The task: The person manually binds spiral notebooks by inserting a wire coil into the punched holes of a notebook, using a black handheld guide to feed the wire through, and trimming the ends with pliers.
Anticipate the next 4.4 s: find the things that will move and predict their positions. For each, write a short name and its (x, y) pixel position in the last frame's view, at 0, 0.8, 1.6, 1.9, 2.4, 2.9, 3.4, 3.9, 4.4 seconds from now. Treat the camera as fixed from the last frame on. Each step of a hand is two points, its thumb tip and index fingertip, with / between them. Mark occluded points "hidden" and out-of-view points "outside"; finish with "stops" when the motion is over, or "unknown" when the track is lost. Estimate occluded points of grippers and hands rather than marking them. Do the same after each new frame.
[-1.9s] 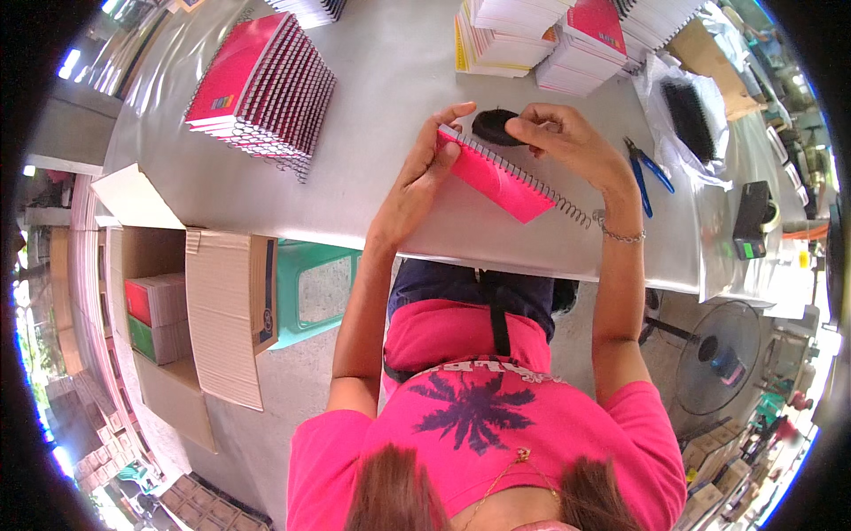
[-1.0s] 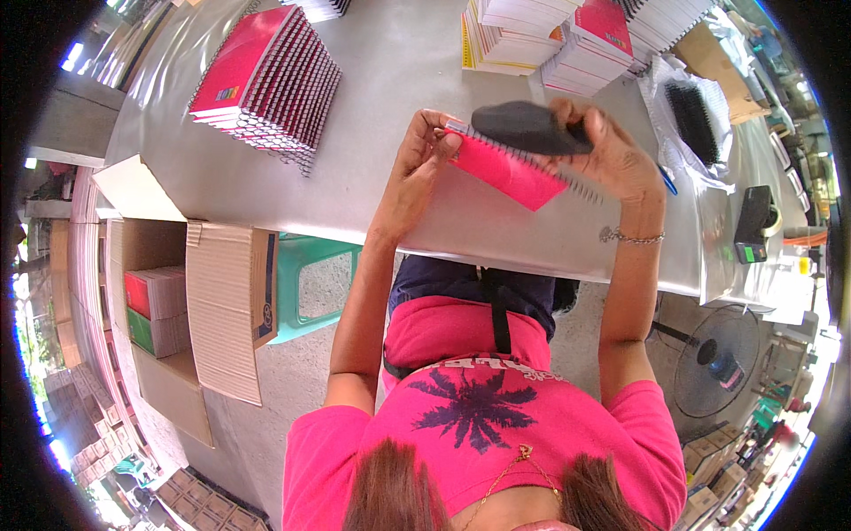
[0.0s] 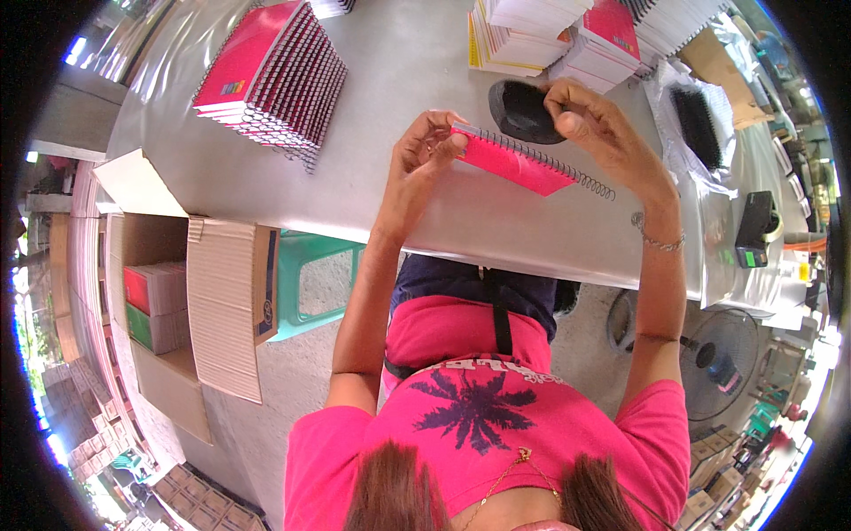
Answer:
blue-handled pliers: (652, 175) (652, 175) (684, 175) (616, 181) (537, 182) (507, 175) (505, 181) (602, 164) (643, 153)
pink notebook: (512, 162) (517, 161) (524, 153) (523, 152) (522, 149) (530, 147) (523, 149) (442, 77) (196, 45)
black wire coil: (535, 155) (530, 143) (534, 136) (531, 136) (533, 130) (532, 126) (523, 125) (431, 32) hidden
left hand: (463, 137)/(463, 125) (462, 140)/(458, 132) (496, 143)/(489, 130) (493, 146)/(488, 127) (493, 143)/(490, 121) (482, 146)/(488, 125) (471, 161)/(482, 135) (377, 81)/(371, 72) outside
right hand: (547, 129)/(553, 115) (536, 107)/(541, 103) (718, 176)/(683, 139) (587, 199)/(590, 151) (510, 204)/(540, 171) (494, 200)/(521, 160) (487, 207)/(507, 183) (569, 185)/(584, 156) (616, 153)/(629, 130)

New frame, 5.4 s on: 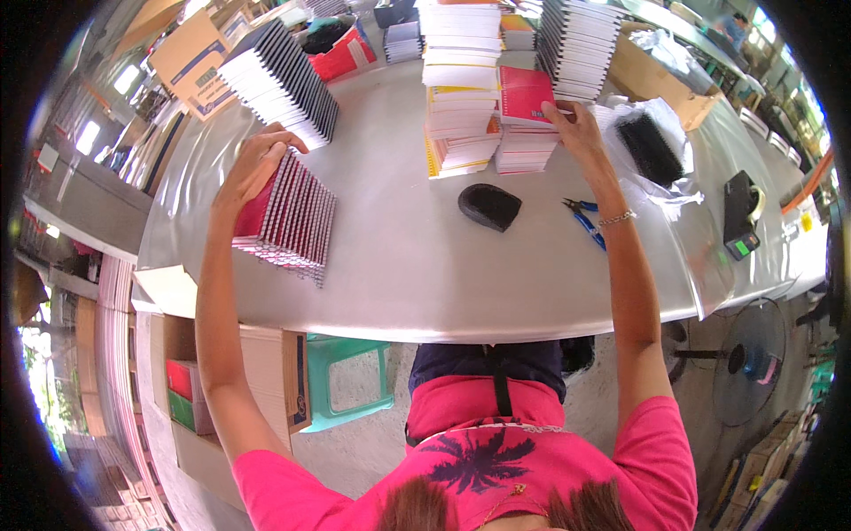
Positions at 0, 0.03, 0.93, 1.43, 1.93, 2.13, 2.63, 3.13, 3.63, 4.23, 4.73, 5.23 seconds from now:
pink notebook: (527, 96) (527, 96) (529, 98) (532, 98) (542, 85) (571, 97) (480, 227) (451, 238) (442, 241) (437, 242) (438, 240) (435, 235)
black wire coil: hidden hidden hidden hidden hidden hidden hidden hidden (549, 214) (524, 232) (535, 234) (526, 217)
left hand: (282, 146)/(295, 150) (281, 145)/(295, 146) (493, 173)/(500, 165) (482, 193)/(489, 186) (498, 224)/(499, 205) (506, 193)/(499, 172) (450, 223)/(450, 202) (502, 245)/(461, 222) (493, 242)/(457, 222) (488, 245)/(458, 223) (482, 241)/(457, 222) (464, 232)/(426, 214)
right hand: (543, 101)/(548, 105) (543, 101)/(547, 106) (539, 109)/(548, 100) (540, 104)/(540, 95) (556, 91)/(559, 75) (584, 121)/(594, 97) (636, 140)/(641, 128) (649, 130)/(647, 128) (534, 219)/(527, 208) (504, 239)/(499, 224) (501, 230)/(500, 223) (493, 227)/(493, 214)

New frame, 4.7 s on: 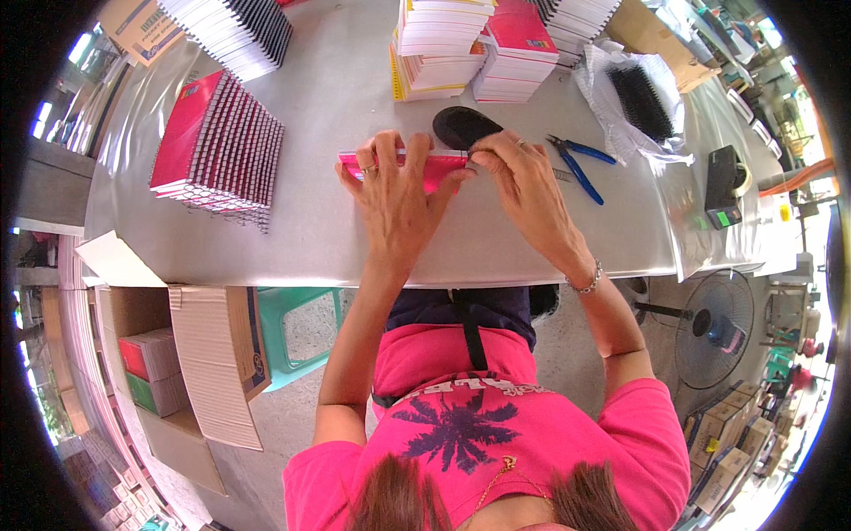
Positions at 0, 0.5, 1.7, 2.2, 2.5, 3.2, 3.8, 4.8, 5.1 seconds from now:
black rounded coil guide: (465, 127) (465, 127) (506, 181) (493, 182) (473, 170) (457, 194) (455, 139) (487, 120) (487, 120)
blue-handled pliers: (577, 159) (577, 159) (577, 159) (577, 159) (577, 159) (577, 159) (577, 159) (468, 191) (416, 207)
pink notebook: (406, 170) (405, 163) (416, 180) (413, 183) (419, 183) (421, 192) (423, 189) (445, 174) (449, 169)
black wire coil: (521, 169) (511, 149) (505, 228) (504, 216) (483, 213) (457, 212) (442, 178) (459, 151) (456, 151)
left hand: (456, 172)/(427, 150) (435, 161)/(391, 139) (450, 195)/(397, 150) (446, 200)/(398, 148) (441, 198)/(402, 149) (438, 205)/(389, 147) (440, 196)/(387, 139) (413, 175)/(407, 156) (405, 179)/(411, 157)
right hand: (482, 161)/(480, 153) (472, 157)/(471, 143) (559, 201)/(527, 180) (498, 205)/(491, 181) (501, 217)/(486, 188) (482, 218)/(467, 195) (458, 165)/(457, 143) (462, 218)/(480, 168) (419, 230)/(432, 187)

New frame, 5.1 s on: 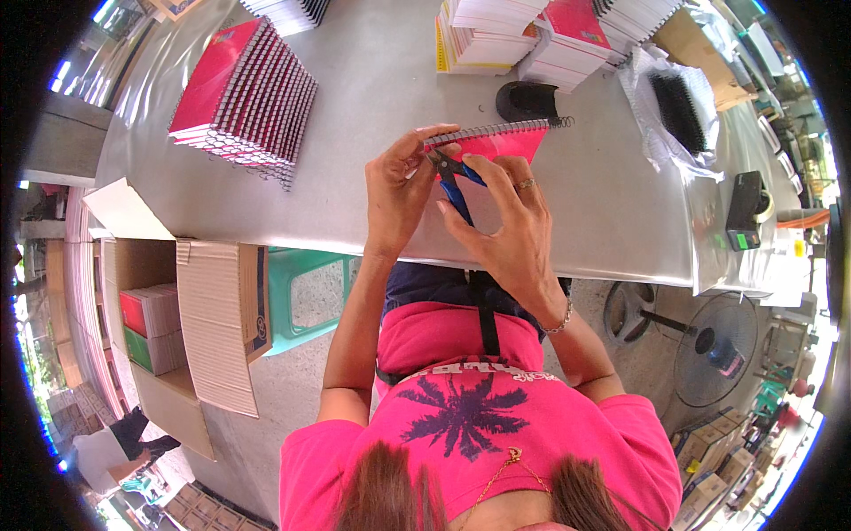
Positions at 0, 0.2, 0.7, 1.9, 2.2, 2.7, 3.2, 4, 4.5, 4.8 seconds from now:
blue-handled pliers: (453, 179) (451, 178) (507, 195) (620, 146) stops
pink notebook: (489, 146) (488, 146) (453, 124) (212, 70) stops
pink notebook: (576, 21) (576, 21) (576, 21) (585, 18) (607, 46) (534, 124) (468, 151) stops
black wire coil: (499, 129) (496, 127) (455, 88) hidden hidden hidden hidden hidden hidden hidden
black wire coil: hidden hidden hidden hidden hidden hidden hidden (587, 147) (564, 162) (560, 162)
left hand: (443, 150)/(451, 129) (442, 156)/(449, 130) (406, 136)/(395, 102) (182, 93)/(166, 99) (470, 71)/(446, 35) (488, 129)/(495, 96) (505, 176)/(485, 143) (517, 167)/(492, 141) stops
right hand: (452, 204)/(472, 161) (449, 204)/(470, 165) (504, 194)/(494, 185) (601, 36)/(594, 38) (625, 79)/(621, 66) (659, 89)/(672, 80) (659, 105)/(661, 95) (583, 147)/(572, 131) (558, 164)/(545, 150) (554, 164)/(553, 157)

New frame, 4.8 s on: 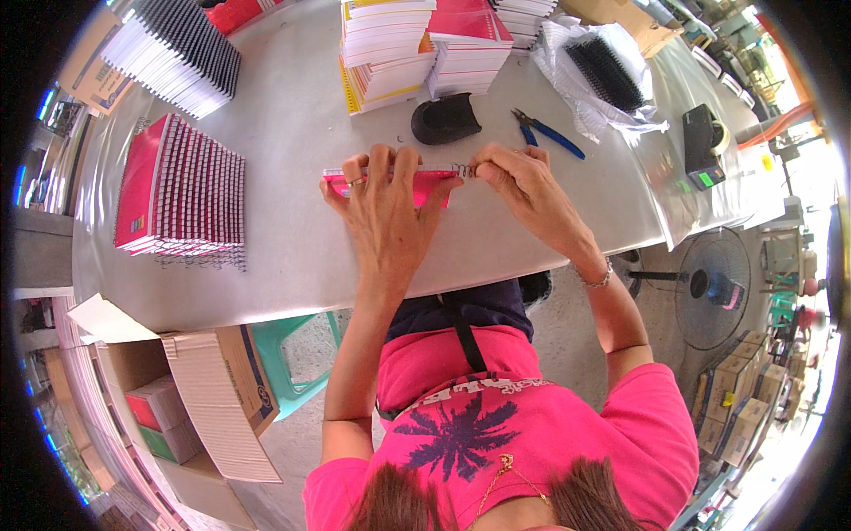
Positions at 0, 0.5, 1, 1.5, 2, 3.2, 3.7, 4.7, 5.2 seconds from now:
black rounded coil guide: (445, 119) (445, 119) (458, 141) (465, 141) (466, 152) (456, 176) (437, 156) (454, 140) (454, 140)
blue-handled pliers: (541, 131) (541, 131) (541, 131) (541, 131) (541, 131) (541, 131) (541, 131) (541, 131) (561, 160)
pink notebook: (392, 187) (389, 189) (378, 189) (383, 191) (378, 189) (401, 206) (403, 204) (419, 190) (420, 192)
black wire coil: (489, 170) (488, 172) (492, 196) (497, 206) (487, 204) (464, 206) (444, 202) (434, 164) (438, 161)
left hand: (444, 184)/(413, 168) (426, 178)/(383, 150) (419, 194)/(374, 167) (433, 198)/(367, 164) (422, 198)/(356, 162) (425, 206)/(371, 168) (432, 207)/(365, 160) (416, 182)/(377, 165) (393, 183)/(386, 165)
right hand: (482, 174)/(480, 167) (463, 171)/(463, 165) (459, 171)/(472, 148) (478, 172)/(452, 139) (460, 182)/(459, 140) (458, 198)/(440, 163) (446, 200)/(426, 158) (483, 136)/(496, 98) (545, 165)/(567, 127)

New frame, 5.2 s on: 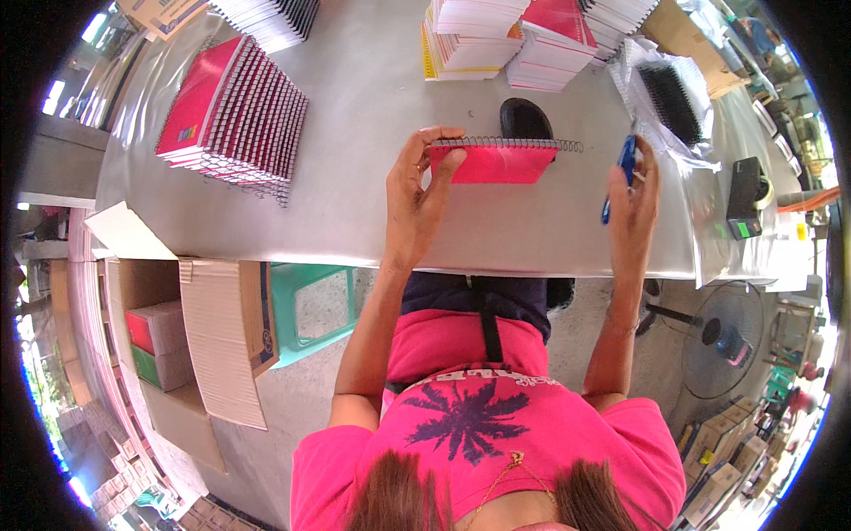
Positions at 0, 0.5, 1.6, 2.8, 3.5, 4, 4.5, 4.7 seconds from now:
blue-handled pliers: (622, 170) (464, 196) (607, 149) (629, 160) stops
pink notebook: (492, 163) (497, 159) (151, 58) (202, 101) (200, 92) stops
pink notebook: (558, 20) (558, 20) (558, 20) (558, 20) (573, 14) (563, 138) (510, 165) (505, 169)
left hand: (459, 153)/(455, 134) (444, 161)/(455, 139) (85, 76)/(96, 57) (254, 74)/(252, 26) (353, 79)/(381, 17) (521, 138)/(579, 95) (475, 172)/(498, 147) (501, 182)/(501, 152)
right hand: (603, 172)/(631, 142) (466, 236)/(484, 170) (596, 162)/(614, 137) (615, 93)/(618, 71) (569, 25)/(570, 26) (563, 163)/(564, 124) (654, 96)/(664, 90) (647, 95)/(650, 86)

